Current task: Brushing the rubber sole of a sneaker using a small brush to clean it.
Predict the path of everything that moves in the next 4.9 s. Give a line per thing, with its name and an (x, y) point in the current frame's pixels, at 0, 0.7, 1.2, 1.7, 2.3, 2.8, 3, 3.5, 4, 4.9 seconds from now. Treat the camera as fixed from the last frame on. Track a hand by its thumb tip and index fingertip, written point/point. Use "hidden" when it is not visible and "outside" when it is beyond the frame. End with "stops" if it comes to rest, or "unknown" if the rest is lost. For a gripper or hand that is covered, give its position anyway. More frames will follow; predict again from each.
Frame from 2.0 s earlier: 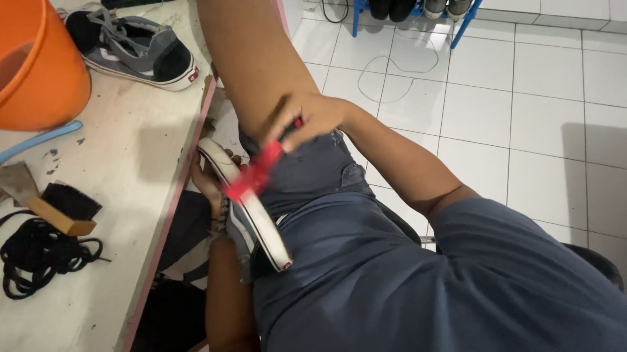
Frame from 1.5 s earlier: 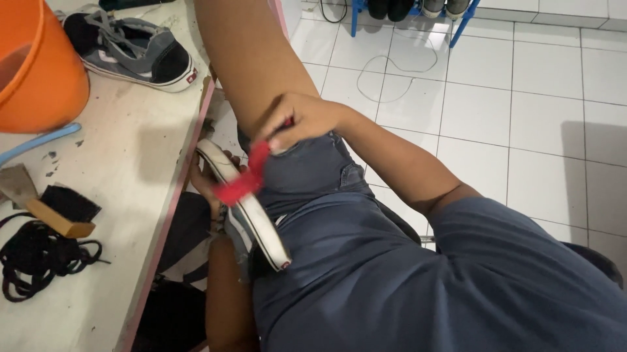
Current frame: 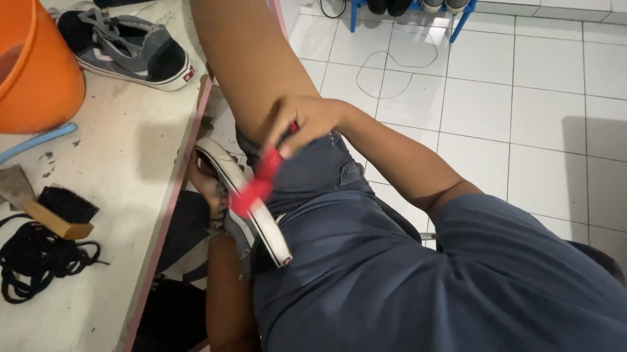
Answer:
red brush with black grip: (267, 165) (276, 170) (275, 165) (257, 157) (278, 170) (265, 163) (251, 146) (252, 149) (249, 139) (279, 166)
left hand: (197, 172)/(214, 163) (201, 146)/(211, 135) (192, 164)/(204, 160) (190, 157)/(200, 149) (193, 154)/(202, 146) (195, 155)/(207, 144) (194, 157)/(207, 146) (199, 160)/(211, 152) (198, 153)/(213, 151) (202, 147)/(221, 144)
right hand: (284, 163)/(268, 163) (289, 166)/(271, 164) (291, 162)/(272, 159) (284, 162)/(265, 157) (284, 157)/(265, 153) (275, 150)/(257, 144) (279, 150)/(263, 149) (271, 145)/(257, 143) (273, 135)/(261, 139) (276, 131)/(268, 137)

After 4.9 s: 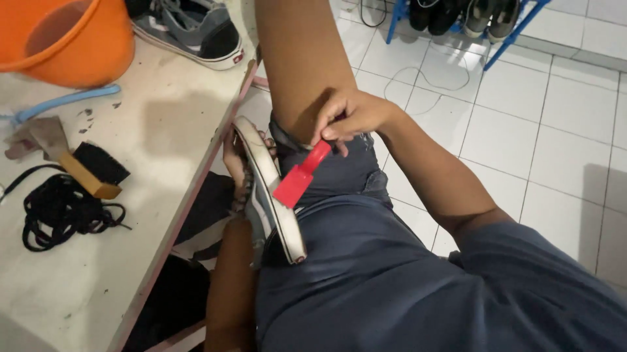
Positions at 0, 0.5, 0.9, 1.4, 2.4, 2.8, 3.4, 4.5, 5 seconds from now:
gray and black sneaker: (267, 193) (268, 196) (272, 197) (270, 191) (263, 200) (270, 212) (273, 215) (281, 172) (265, 175)
red brush with black grip: (312, 161) (315, 176) (297, 149) (300, 101) (305, 114) (317, 128) (308, 118) (332, 48) (311, 70)
left hand: (231, 130)/(250, 131) (226, 130)/(245, 131) (232, 132)/(254, 131) (240, 117)/(267, 115) (244, 125)/(272, 119) (257, 132)/(274, 120) (257, 135)/(271, 134) (201, 158)/(243, 119) (220, 123)/(256, 116)
right hand: (317, 125)/(307, 130) (316, 146)/(322, 154) (314, 129)/(309, 135) (325, 87)/(317, 100) (322, 95)/(325, 109) (328, 94)/(326, 107) (331, 102)/(316, 105) (356, 67)/(330, 67) (346, 80)/(322, 71)

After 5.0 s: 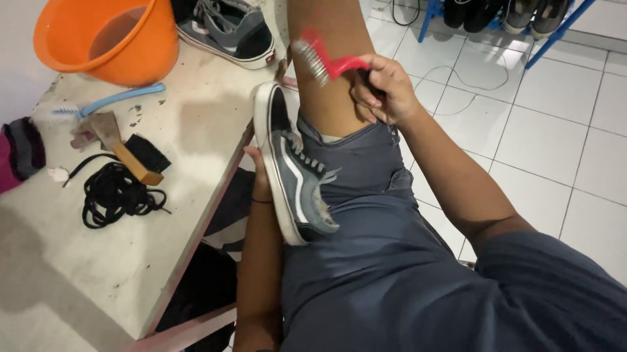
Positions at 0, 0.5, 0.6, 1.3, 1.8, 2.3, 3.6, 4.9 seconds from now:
gray and black sneaker: (292, 168) (304, 173) stops
red brush with black grip: (339, 66) (319, 108) (320, 123) (323, 149) (331, 156) (330, 155) (318, 137) (321, 149)
left hand: (252, 117)/(285, 111) (272, 125)/(287, 120) (276, 125)/(286, 120) (274, 119)/(287, 127) (279, 118)/(280, 123) (292, 117)/(304, 128) (276, 128)/(285, 135) (274, 123)/(295, 125)
right hand: (373, 75)/(350, 66) (338, 107)/(324, 92) (337, 114)/(323, 102) (337, 135)/(321, 126) (344, 145)/(329, 138) (339, 145)/(323, 138) (342, 130)/(323, 128) (335, 130)/(320, 125)

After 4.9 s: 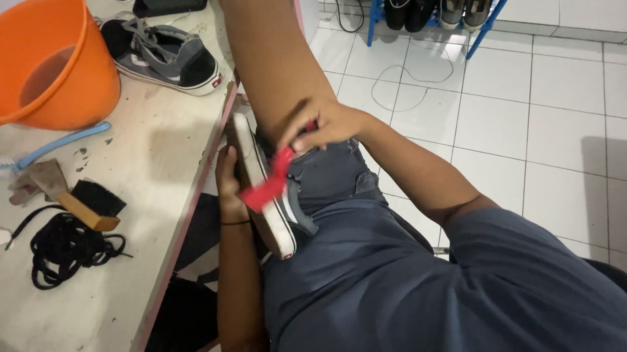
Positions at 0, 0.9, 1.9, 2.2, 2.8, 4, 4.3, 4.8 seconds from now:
red brush with black grip: (280, 166) (284, 160) (274, 154) (277, 157) (288, 168) (276, 156) (286, 165) (266, 124)
left hand: (231, 146)/(253, 144) (229, 150)/(231, 141) (231, 143)/(235, 150) (239, 137)/(242, 144) (231, 140)/(243, 145) (225, 157)/(235, 150) (220, 166)/(230, 162) (228, 157)/(237, 149)
right hand: (290, 146)/(275, 143) (288, 132)/(274, 125) (298, 152)/(283, 150) (301, 151)/(286, 150) (296, 153)/(283, 152) (288, 133)/(277, 132) (290, 135)/(279, 134) (291, 114)/(277, 114)

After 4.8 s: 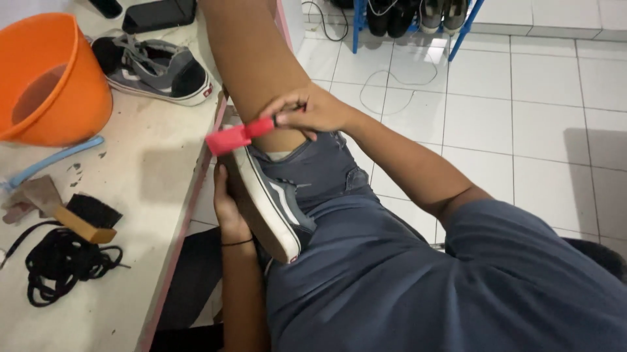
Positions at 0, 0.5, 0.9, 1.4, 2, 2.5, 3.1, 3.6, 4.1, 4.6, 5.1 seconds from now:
red brush with black grip: (255, 129) (263, 140) (262, 134) (256, 128) (279, 169) (278, 165) (288, 174) (281, 166) (272, 158) (264, 145) (269, 144)
left hand: (220, 165)/(228, 157) (221, 165)/(220, 152) (223, 161)/(218, 146) (223, 167)/(216, 150) (225, 165)/(221, 150) (222, 163)/(220, 152) (221, 163)/(219, 149) (222, 166)/(221, 151) (223, 171)/(220, 156) stops
right hand: (279, 118)/(266, 120) (281, 123)/(268, 127) (278, 119)/(268, 124) (278, 111)/(267, 120) (281, 134)/(279, 145) (281, 131)/(280, 143) (293, 152)/(281, 148) (294, 156)/(277, 147) (291, 157)/(272, 146) (286, 147)/(272, 140) (292, 148)/(275, 141)

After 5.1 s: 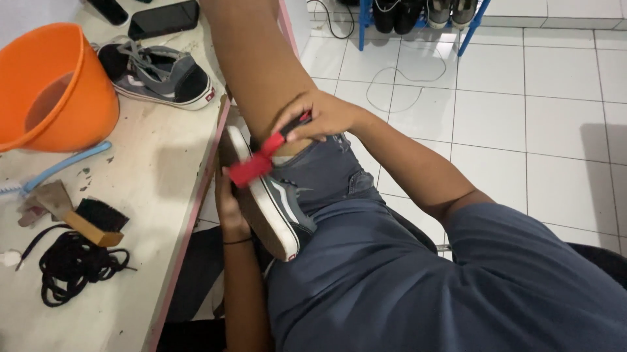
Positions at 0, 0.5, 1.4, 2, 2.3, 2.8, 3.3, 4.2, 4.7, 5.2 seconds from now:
red brush with black grip: (269, 148) (272, 151) (262, 121) (273, 141) (269, 138) (264, 134) (263, 118) (269, 136) (261, 125) (258, 113)
left hand: (223, 174)/(228, 160) (219, 170)/(228, 156) (220, 170)/(228, 154) (221, 174)/(217, 156) (223, 172)/(214, 154) stops
right hand: (292, 151)/(276, 145) (294, 152)/(277, 147) (282, 121)/(269, 112) (284, 116)/(274, 114) (282, 129)/(270, 114) (279, 123)/(271, 110) (283, 119)/(271, 107) (286, 125)/(269, 112) (285, 122)/(267, 113) (280, 120)/(266, 106)

